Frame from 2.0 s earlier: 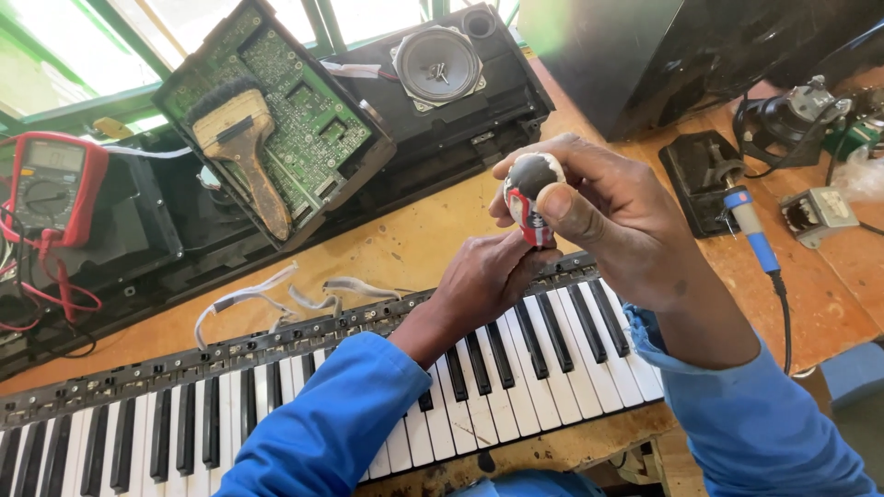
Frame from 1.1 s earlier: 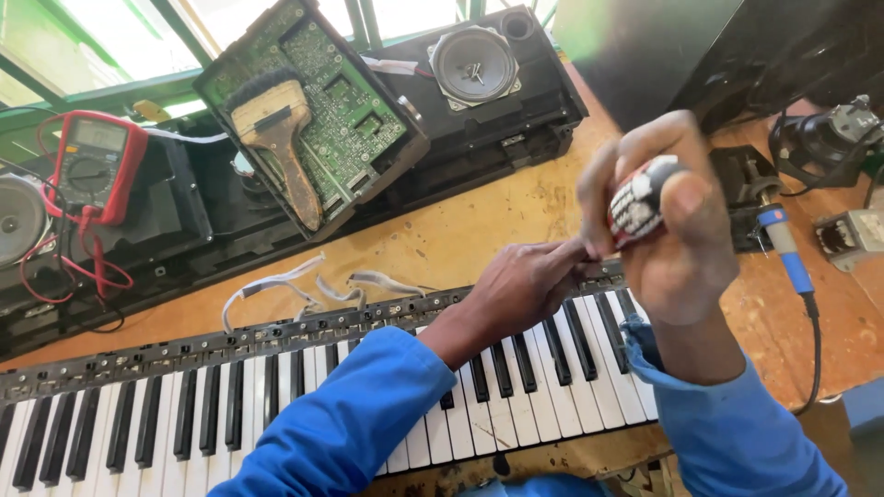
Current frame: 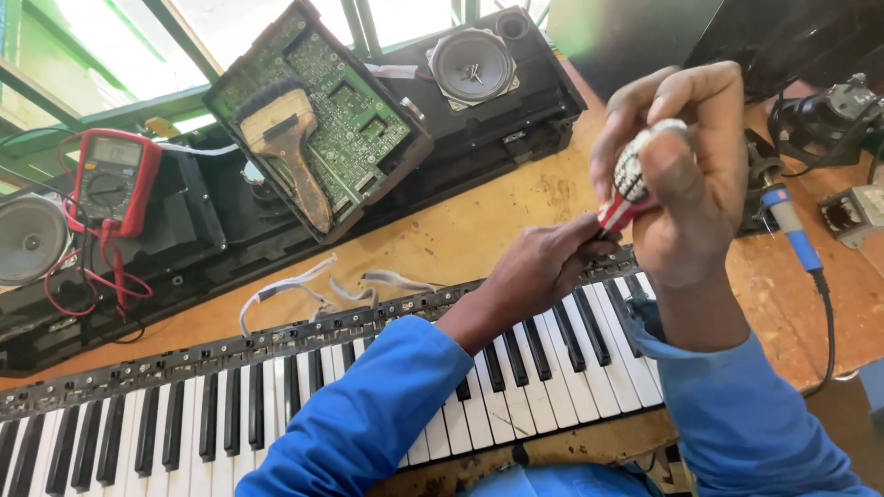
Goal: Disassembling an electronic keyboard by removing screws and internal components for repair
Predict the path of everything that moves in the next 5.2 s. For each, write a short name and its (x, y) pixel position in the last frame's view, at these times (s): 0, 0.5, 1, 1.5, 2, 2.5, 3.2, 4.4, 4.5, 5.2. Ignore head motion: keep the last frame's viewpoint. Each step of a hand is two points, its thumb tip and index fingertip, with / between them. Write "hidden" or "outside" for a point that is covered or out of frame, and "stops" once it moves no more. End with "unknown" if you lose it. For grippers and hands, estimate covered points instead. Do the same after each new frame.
screwdriver with stars-and-stripes handle: (630, 193) (644, 187) (638, 175) (628, 167) (623, 165) (626, 170) (598, 177) (458, 163) (467, 161) (651, 171)
left hand: (593, 248)/(608, 231) (608, 250)/(603, 237) (614, 253)/(595, 236) (598, 247)/(607, 227) (599, 247)/(596, 220) (597, 247)/(606, 213) (602, 244)/(590, 228) (539, 186)/(536, 188) (546, 187)/(542, 186) (636, 233)/(639, 216)
right hand: (661, 139)/(660, 119) (661, 160)/(670, 113) (663, 166)/(625, 112) (580, 186)/(597, 149) (577, 189)/(601, 154) (582, 191)/(600, 162) (650, 205)/(617, 150) (485, 86)/(483, 75) (478, 81)/(476, 69) (719, 117)/(612, 111)

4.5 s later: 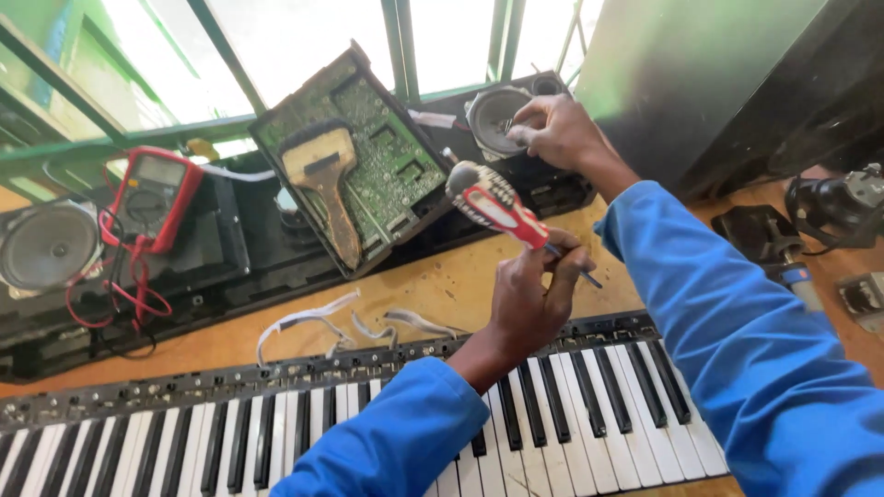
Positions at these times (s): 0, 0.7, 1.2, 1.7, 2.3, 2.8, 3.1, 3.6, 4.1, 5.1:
screwdriver with stars-and-stripes handle: (508, 214) (693, 245) (696, 250) (750, 251) (764, 256) (781, 250) (746, 229) (731, 219) (730, 219) (582, 202)
left hand: (585, 248)/(580, 246) (668, 299)/(669, 282) (682, 301)/(676, 289) (689, 304)/(693, 287) (690, 306)/(681, 293) (694, 304)/(698, 294) (691, 297)/(694, 278) (688, 304)/(667, 286) (686, 300)/(687, 255) (647, 250)/(636, 253)
right hand: (515, 135)/(513, 123) (785, 215)/(665, 189) (791, 234)/(670, 209) (867, 196)/(772, 217) outside/(786, 203) outside/(810, 179) (858, 186)/(786, 169) (694, 221)/(731, 182) (678, 233)/(704, 203) (640, 278)/(637, 268)

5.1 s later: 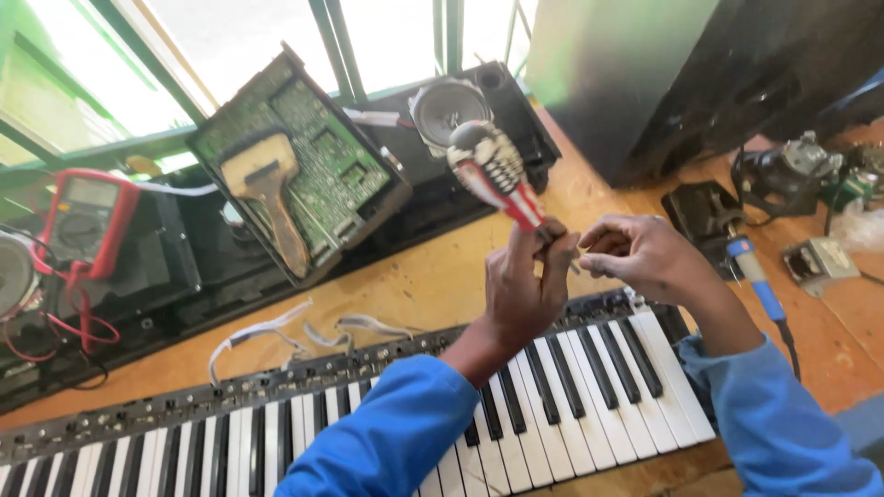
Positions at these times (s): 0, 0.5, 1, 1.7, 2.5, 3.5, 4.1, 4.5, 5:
screwdriver with stars-and-stripes handle: (508, 193) (483, 196) (553, 181) (686, 193) (721, 220) (740, 221) (693, 203) (688, 189) (612, 191)
left hand: (573, 236)/(564, 240) (547, 232)/(543, 230) (590, 244)/(576, 213) (649, 273)/(653, 241) (660, 283)/(648, 274) (665, 278)/(679, 269) (677, 280)/(639, 265) (656, 268)/(664, 231) (641, 250)/(622, 245)
right hand: (582, 263)/(580, 253) (462, 133)/(464, 125) (628, 157)/(522, 129) (683, 188)/(679, 126) (782, 141)/(711, 196) outside/(744, 121) (680, 185)/(704, 142) (645, 201)/(681, 168) (620, 308)/(624, 288)

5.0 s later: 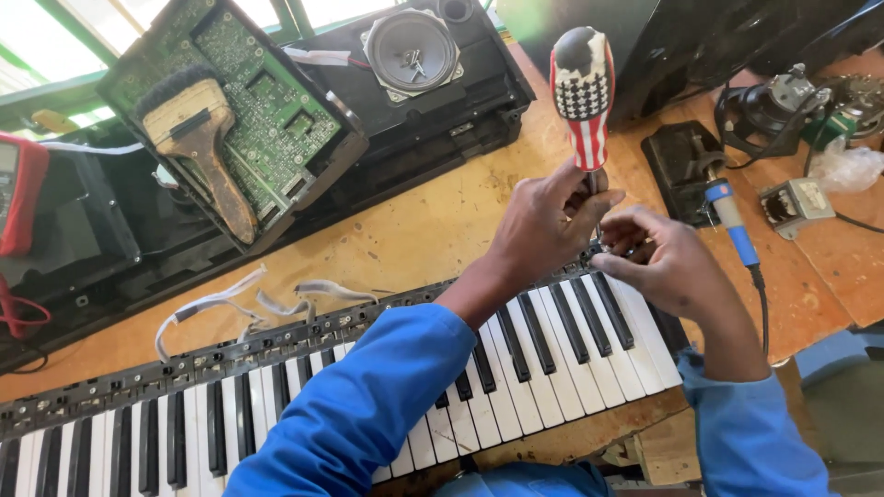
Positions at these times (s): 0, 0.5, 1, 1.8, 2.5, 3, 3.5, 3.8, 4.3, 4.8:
screwdriver with stars-and-stripes handle: (587, 131) (513, 111) (427, 104) (668, 108) (640, 193) (662, 261) (853, 200) (867, 218) (828, 219) (791, 206)
left hand: (617, 197)/(596, 192) (586, 159)/(570, 167) (506, 130)/(512, 136) (622, 435)/(614, 255) (625, 405)/(656, 365) (625, 417)/(648, 369) (635, 419)/(658, 354) (628, 416)/(655, 359) stops
right hand: (594, 261)/(600, 238) (596, 211)/(590, 215) (440, 45)/(435, 47) (653, 119)/(671, 151) (621, 210)/(626, 197) (638, 270)/(656, 293) (798, 210)/(790, 219) outside/(823, 223) outside/(781, 231) outside/(817, 181)

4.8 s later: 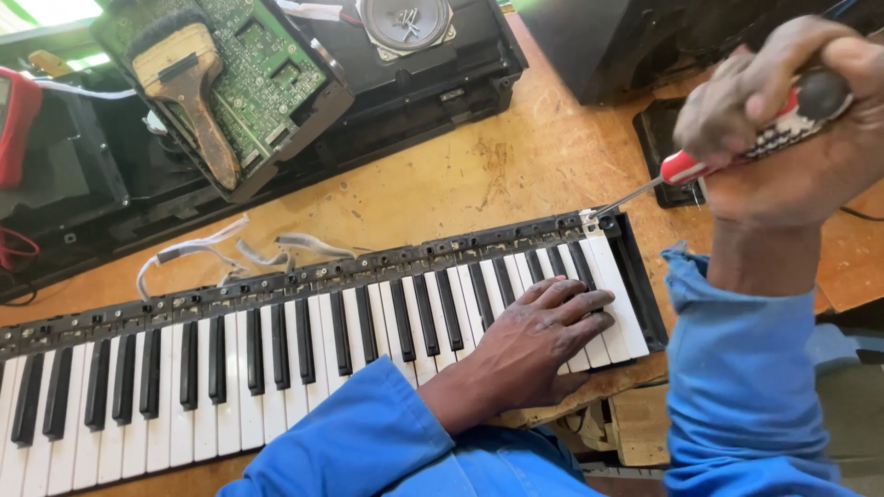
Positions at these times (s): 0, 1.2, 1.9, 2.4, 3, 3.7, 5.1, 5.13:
screwdriver with stars-and-stripes handle: (732, 145) (723, 113) (728, 132) (725, 121) (717, 110) (686, 91) (337, 222) (335, 229)
left hand: (587, 377)/(610, 321) (575, 377)/(608, 320) (592, 379)/(608, 319) (623, 357)/(638, 332) (631, 193)/(629, 182) (632, 188)/(616, 181) (400, 306)/(403, 318) (396, 312)/(398, 324)
right hand: (833, 44)/(758, 120) (823, 30)/(763, 40) (818, 48)/(774, 50) (836, 64)/(777, 47) outside/(730, 29) (653, 74)/(683, 39) outside/(426, 13) outside/(426, 7)

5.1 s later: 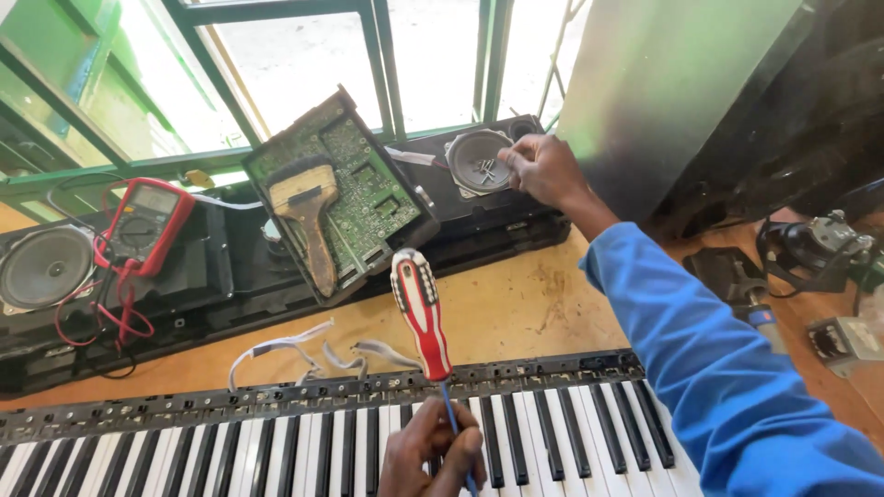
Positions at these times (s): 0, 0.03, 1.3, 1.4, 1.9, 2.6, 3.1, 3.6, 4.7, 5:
screwdriver with stars-and-stripes handle: (427, 338) (423, 344) (420, 415) (421, 415) (422, 410) (421, 401) (425, 389) (437, 401) (432, 401) (426, 395)
left hand: (479, 426)/(477, 437) (474, 432)/(472, 443) outside outside (434, 493)/outside (431, 487)/(437, 490) (432, 470)/(438, 476) (442, 472)/(448, 486) (439, 472)/(445, 486) (437, 469)/(440, 481)
right hand: (499, 154)/(504, 167) (500, 152)/(505, 162) (639, 405)/(686, 431) (639, 403)/(683, 431) outside/(646, 402) outside/(676, 431) outside/(676, 416) (632, 394)/(641, 346) (566, 362)/(573, 353) (565, 361)/(570, 351)

